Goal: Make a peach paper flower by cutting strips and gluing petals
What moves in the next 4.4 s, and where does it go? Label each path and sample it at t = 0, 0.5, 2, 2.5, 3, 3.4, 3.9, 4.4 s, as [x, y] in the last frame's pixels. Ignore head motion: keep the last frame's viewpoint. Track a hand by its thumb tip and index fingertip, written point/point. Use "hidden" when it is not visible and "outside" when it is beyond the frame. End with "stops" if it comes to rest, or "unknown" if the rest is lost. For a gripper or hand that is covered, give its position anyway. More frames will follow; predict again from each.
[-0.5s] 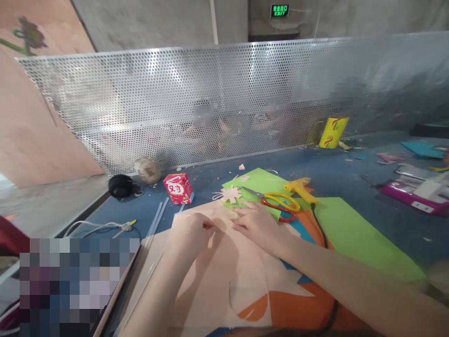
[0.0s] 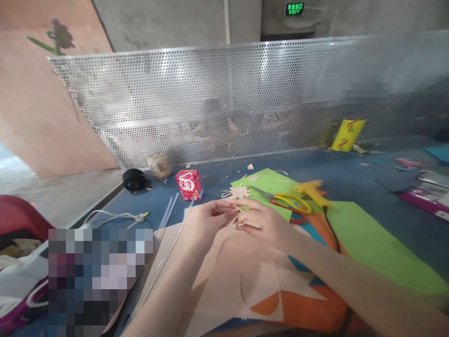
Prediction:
left hand: [236, 210]/[232, 208] [239, 206]/[239, 198] [243, 220]/[233, 207] [248, 238]/[237, 217] [243, 230]/[238, 216] [251, 229]/[246, 216] [254, 232]/[249, 194] [254, 234]/[251, 195]
right hand: [242, 224]/[239, 228] [244, 211]/[245, 214] [270, 189]/[269, 196] [267, 207]/[257, 207] [296, 198]/[299, 201] [292, 211]/[290, 209] [273, 227]/[256, 222] [274, 232]/[274, 235]

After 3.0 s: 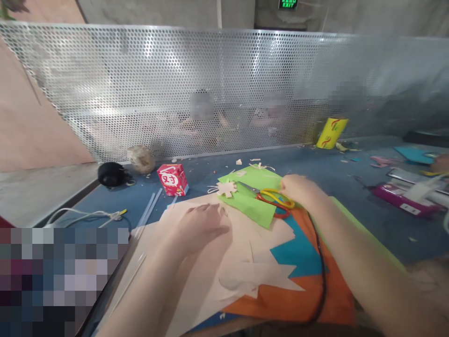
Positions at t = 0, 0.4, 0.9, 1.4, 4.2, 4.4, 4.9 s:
left hand: [227, 227]/[223, 213] [234, 226]/[231, 213] [237, 228]/[234, 190] [238, 231]/[236, 191] unknown
right hand: [281, 193]/[283, 196] [276, 206]/[275, 204] [257, 223]/[241, 218] [258, 227]/[258, 231] [256, 228]/[252, 228] [257, 228]/[254, 228] [259, 219]/[258, 221]

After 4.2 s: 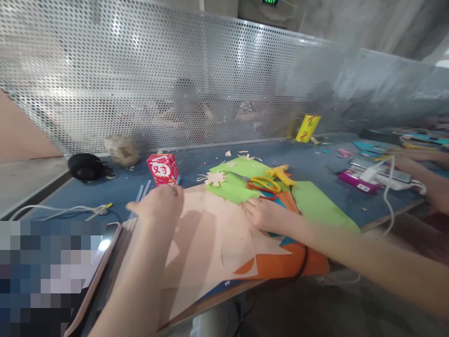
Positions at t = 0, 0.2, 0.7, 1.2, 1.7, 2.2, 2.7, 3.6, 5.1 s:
right hand: [249, 211]/[245, 212] [250, 211]/[247, 211] [252, 203]/[250, 205] [248, 211]/[250, 212] [245, 207]/[250, 206] [289, 208]/[295, 215] [294, 208]/[297, 212] [245, 196]/[243, 188] [405, 254]/[396, 255]

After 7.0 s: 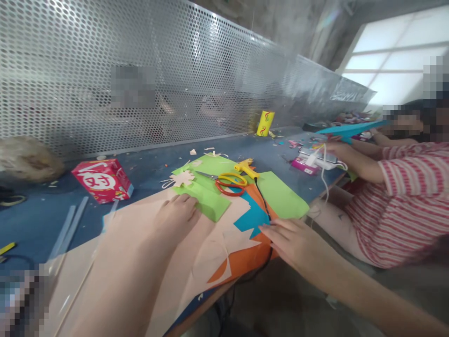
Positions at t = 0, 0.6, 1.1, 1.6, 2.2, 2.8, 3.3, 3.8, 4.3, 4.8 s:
peach paper sheet with round cutouts: [192, 243] [192, 243] [192, 243] [192, 243] [173, 235] [162, 216] [152, 162] [161, 183] [139, 171] [128, 166]
scissors with yellow and orange handles: [221, 180] [221, 180] [221, 180] [221, 180] [221, 180] [221, 180] [221, 180] [231, 177] [227, 176] [222, 161]
left hand: [195, 208]/[196, 209] [195, 209]/[196, 211] [195, 209]/[197, 211] [169, 203]/[167, 202] [185, 219]/[165, 208] [115, 174]/[108, 173] [105, 171]/[100, 167] [140, 187]/[136, 188] [110, 173]/[112, 169] [100, 176]/[101, 179]
right hand: [278, 239]/[262, 232] [282, 245]/[267, 242] [328, 294]/[323, 310] [275, 231]/[259, 238] [188, 208]/[187, 201] [193, 194]/[175, 185] [241, 167]/[244, 157] [235, 187]/[235, 180] [238, 181]/[237, 171] [240, 158]/[229, 143]

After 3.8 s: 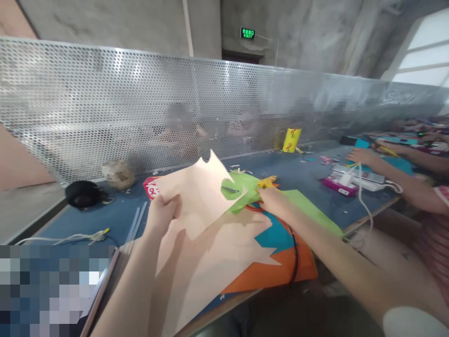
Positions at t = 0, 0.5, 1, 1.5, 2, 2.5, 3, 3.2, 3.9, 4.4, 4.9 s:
peach paper sheet with round cutouts: [199, 194] [184, 184] [179, 180] [167, 166] [170, 165] [188, 163] [215, 179] [207, 172] [146, 147] [158, 150] [160, 148]
scissors with yellow and orange handles: [254, 192] [250, 191] [245, 177] [258, 159] [247, 153] [236, 170] [259, 159] [258, 160] [231, 203] stops
small green paper piece: [241, 199] [242, 210] [234, 209] [218, 216] stops
left hand: [183, 195]/[180, 196] [166, 184]/[167, 182] [161, 186]/[161, 188] [162, 189]/[157, 184] [164, 187]/[159, 184] [179, 191]/[176, 185] [196, 195]/[195, 198] [191, 191]/[189, 197] [157, 184]/[152, 189] [170, 184]/[161, 185] [171, 184]/[162, 186]
right hand: [258, 202]/[259, 195] [261, 196]/[260, 186] [261, 175]/[252, 161] [269, 172]/[268, 170] [236, 166]/[243, 160] [215, 180]/[227, 175] [240, 172]/[248, 167] [242, 172]/[252, 168] [226, 215]/[236, 213] [228, 213]/[239, 212] [228, 214]/[239, 212]

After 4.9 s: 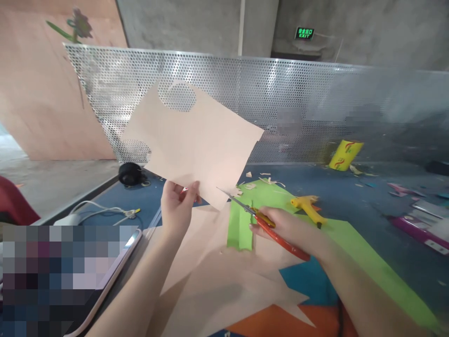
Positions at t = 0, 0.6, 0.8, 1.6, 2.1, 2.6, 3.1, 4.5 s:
peach paper sheet with round cutouts: [194, 143] [191, 142] [193, 142] [194, 142] [195, 143] [201, 144] [209, 146] [225, 157]
left hand: [198, 182]/[189, 181] [197, 182]/[187, 179] [197, 183]/[187, 181] [198, 184]/[189, 180] [197, 183]/[191, 183] [201, 185]/[197, 186] [205, 187]/[201, 187] [219, 196]/[215, 195]
right hand: [252, 230]/[266, 232] [257, 228]/[271, 230] [259, 225]/[273, 228] [256, 226]/[273, 229] [255, 227]/[275, 227] [254, 225]/[274, 229] [255, 224]/[274, 227] [255, 224]/[271, 229]

